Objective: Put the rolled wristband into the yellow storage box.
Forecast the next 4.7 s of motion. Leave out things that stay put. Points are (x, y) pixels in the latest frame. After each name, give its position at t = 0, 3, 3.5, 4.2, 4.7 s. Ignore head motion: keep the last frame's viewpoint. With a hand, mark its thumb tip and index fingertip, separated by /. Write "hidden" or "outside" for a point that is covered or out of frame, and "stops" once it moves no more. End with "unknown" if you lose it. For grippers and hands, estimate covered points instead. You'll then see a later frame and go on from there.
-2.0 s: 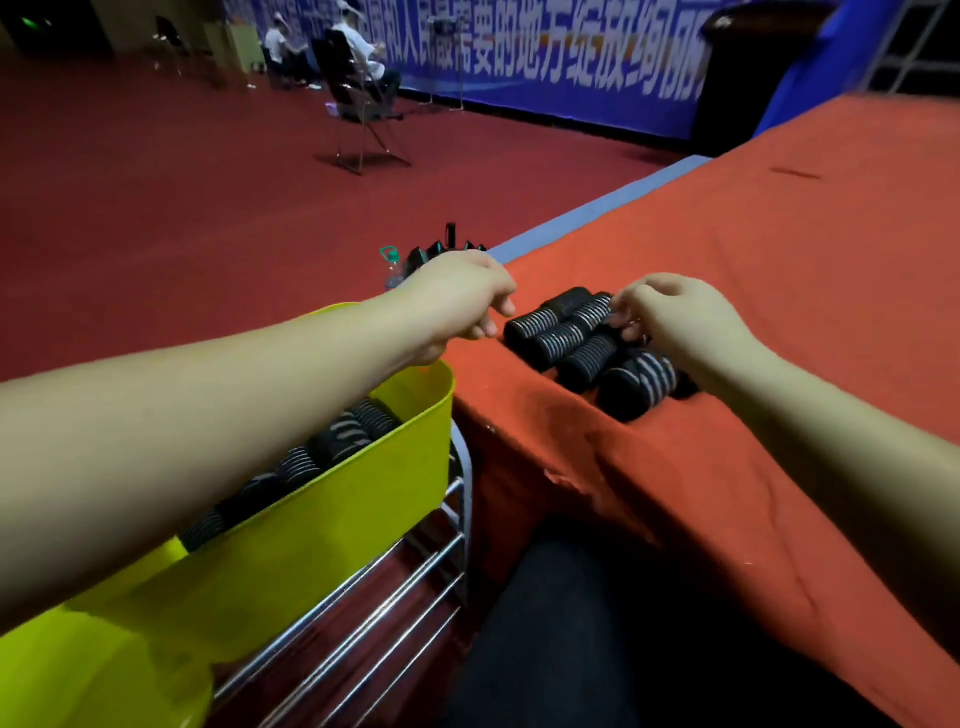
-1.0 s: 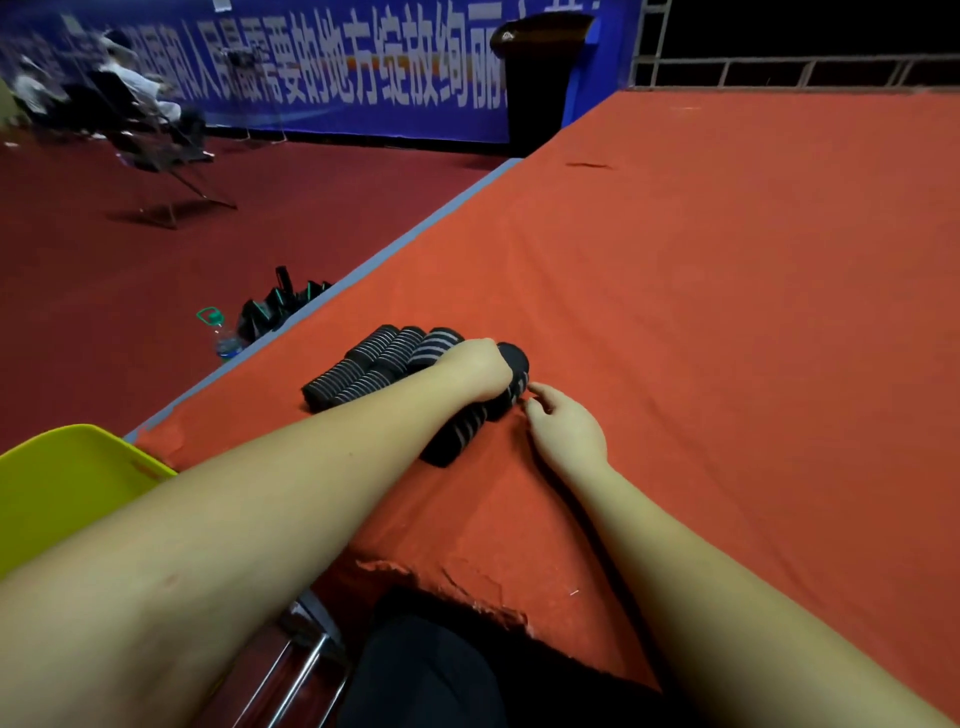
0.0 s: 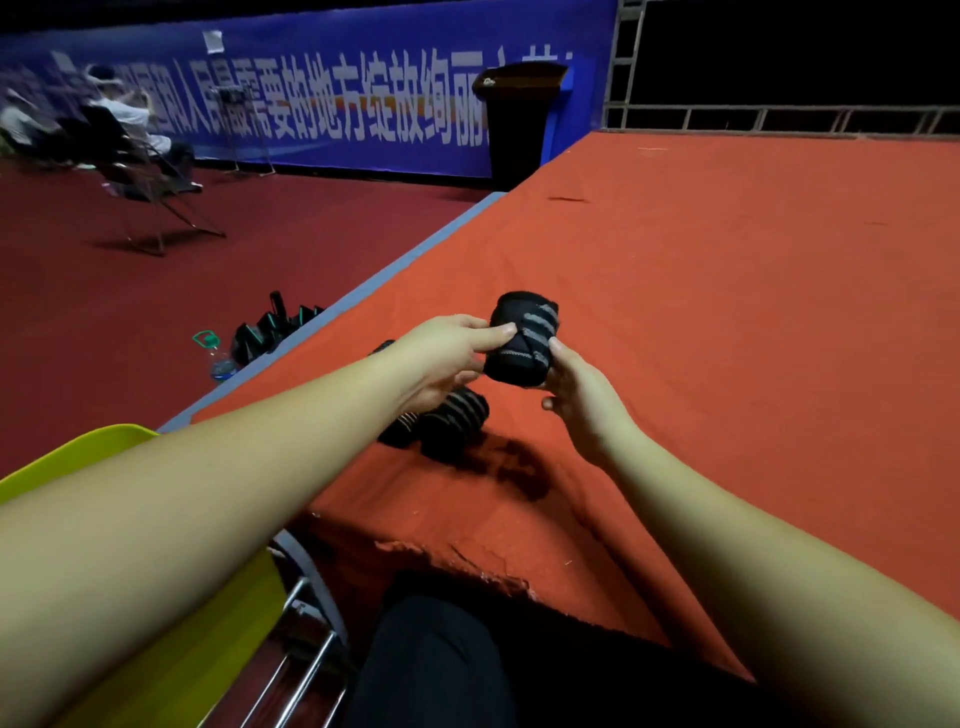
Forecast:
wide-striped black rolled wristband: (522, 338) (123, 616) stops
left hand: (515, 330)/(507, 337) (137, 618)/(138, 631) (207, 389)/(209, 392) (424, 355)/(422, 365) (458, 359)/(438, 348)
right hand: (544, 347)/(517, 351) (72, 509)/(130, 545) (334, 363)/(332, 389) (472, 360)/(466, 365) (469, 374)/(463, 371)

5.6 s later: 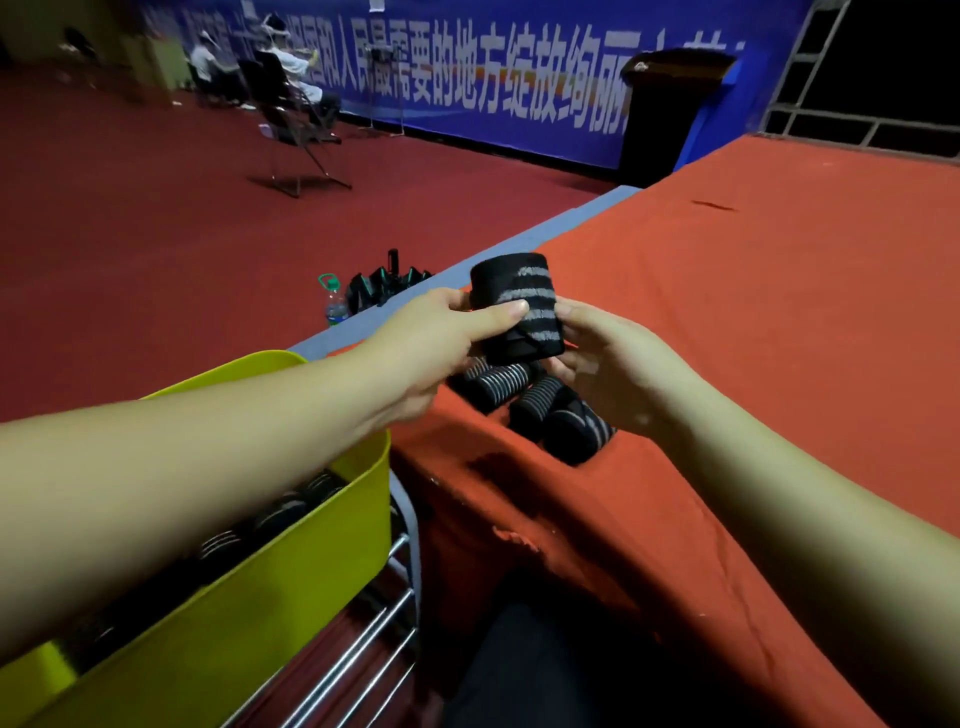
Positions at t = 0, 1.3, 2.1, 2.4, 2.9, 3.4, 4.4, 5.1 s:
wide-striped black rolled wristband: (516, 308) (226, 580) hidden hidden (219, 576) stops
thin-striped black rolled wristband: (535, 351) (535, 351) (535, 351) (535, 351) (535, 351) (535, 351) (557, 341) (458, 323)
left hand: (523, 309)/(517, 306) (236, 553)/(230, 563) unknown
right hand: (550, 312)/(518, 299) (230, 510)/(228, 552) unknown

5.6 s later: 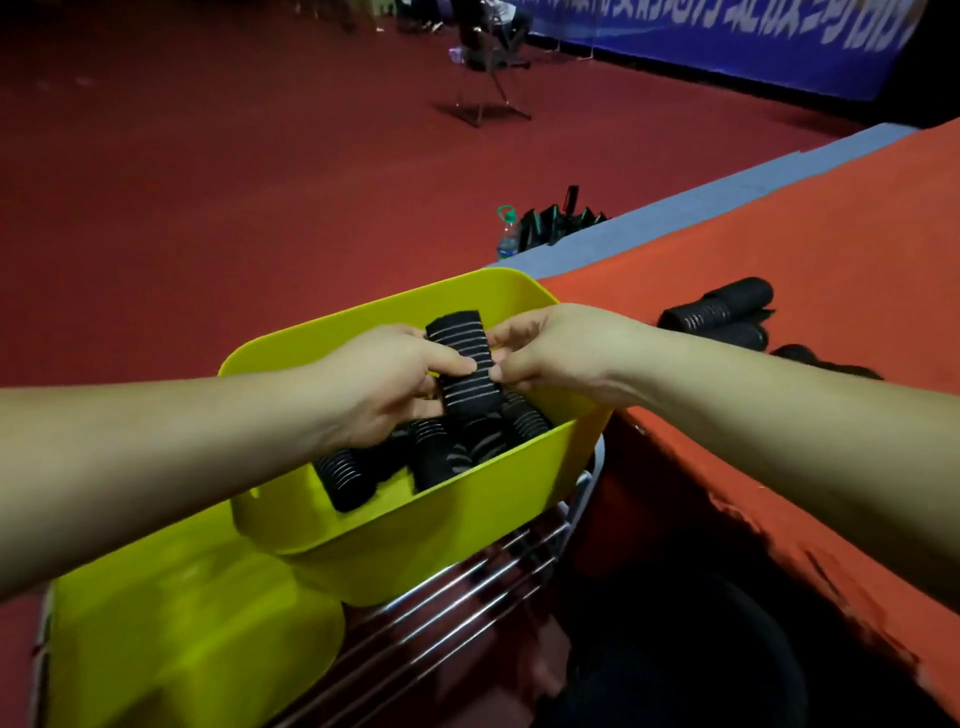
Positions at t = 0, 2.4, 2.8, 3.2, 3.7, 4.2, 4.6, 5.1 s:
thin-striped black rolled wristband: (463, 363) (395, 494) stops
thin-striped black rolled wristband: (741, 296) (741, 296) (741, 296) (741, 296) (754, 299) (789, 224) (679, 227) (463, 334)
left hand: (471, 373)/(464, 350) (482, 306)/(480, 308) (683, 230)/(693, 228) unknown
right hand: (493, 378)/(480, 353) (560, 315)/(541, 322) (819, 264)/(814, 267) (787, 310)/(785, 317) (774, 331)/(750, 326) (807, 242)/(796, 239) (690, 257)/(681, 247) (482, 359)/(464, 340)

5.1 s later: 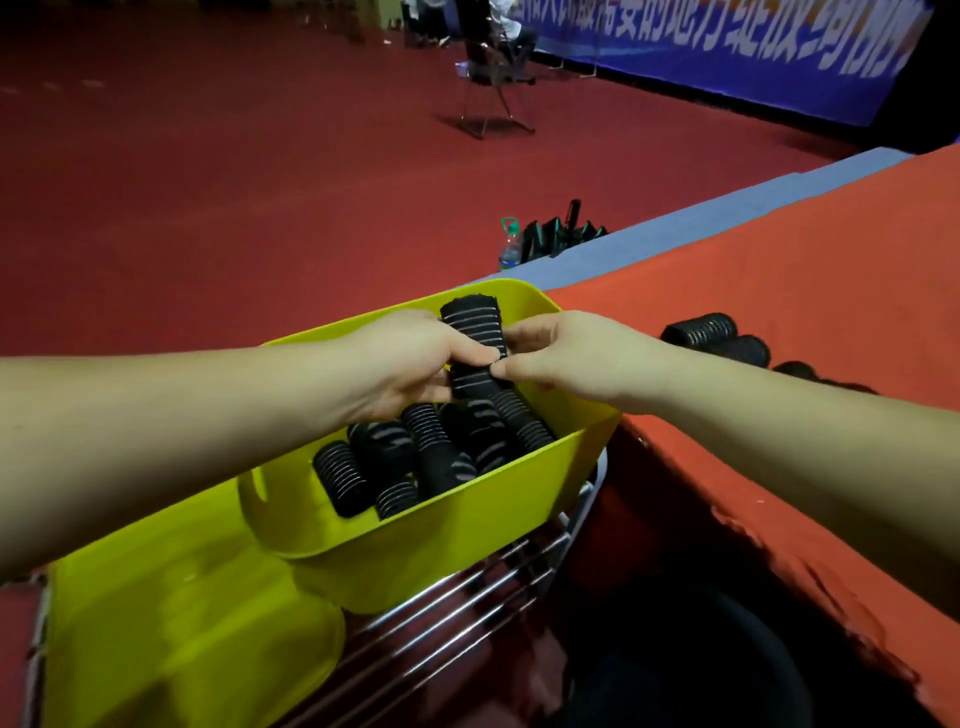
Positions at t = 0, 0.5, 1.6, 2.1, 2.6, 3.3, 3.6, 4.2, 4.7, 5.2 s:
thin-striped black rolled wristband: (475, 344) (398, 399) hidden hidden (357, 518) stops
wide-striped black rolled wristband: (829, 433) (829, 433) (829, 433) (829, 433) (829, 433) (829, 433) (829, 433) (866, 449) (883, 454) (861, 397)
left hand: (495, 362)/(502, 350) (408, 403)/(408, 404) unknown
right hand: (493, 369)/(475, 350) (424, 428)/(433, 427) (412, 488)/(402, 489) unknown

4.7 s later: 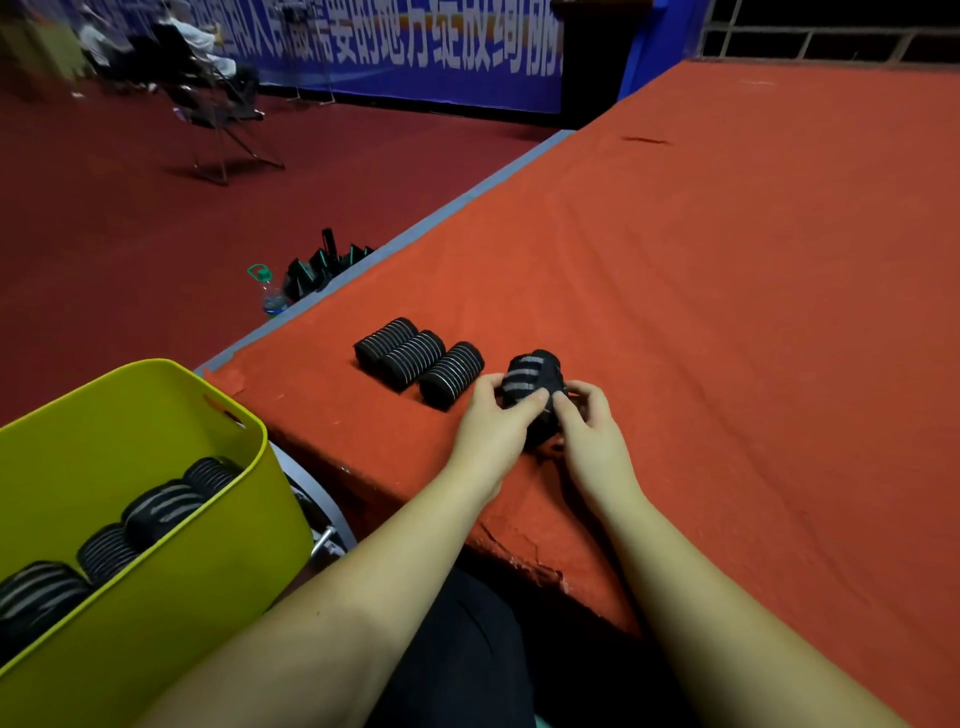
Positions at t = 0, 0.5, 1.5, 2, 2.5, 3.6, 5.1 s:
wide-striped black rolled wristband: (533, 393) (468, 364) (153, 443) (198, 463) (180, 471) (191, 469) hidden
thin-striped black rolled wristband: (450, 374) (450, 374) (450, 374) (450, 374) (450, 374) (450, 374) (229, 381)
left hand: (540, 391)/(521, 381) (474, 368)/(460, 352) (122, 439)/(117, 441) (164, 475)/(171, 471) (137, 470)/(142, 475) (439, 372)/(439, 368) (209, 404)/(217, 394)
right hand: (556, 391)/(558, 382) (505, 363)/(479, 356) (103, 417)/(139, 425) (179, 437)/(163, 452) (157, 433)/(149, 446) (486, 397)/(472, 383) (250, 391)/(218, 375)

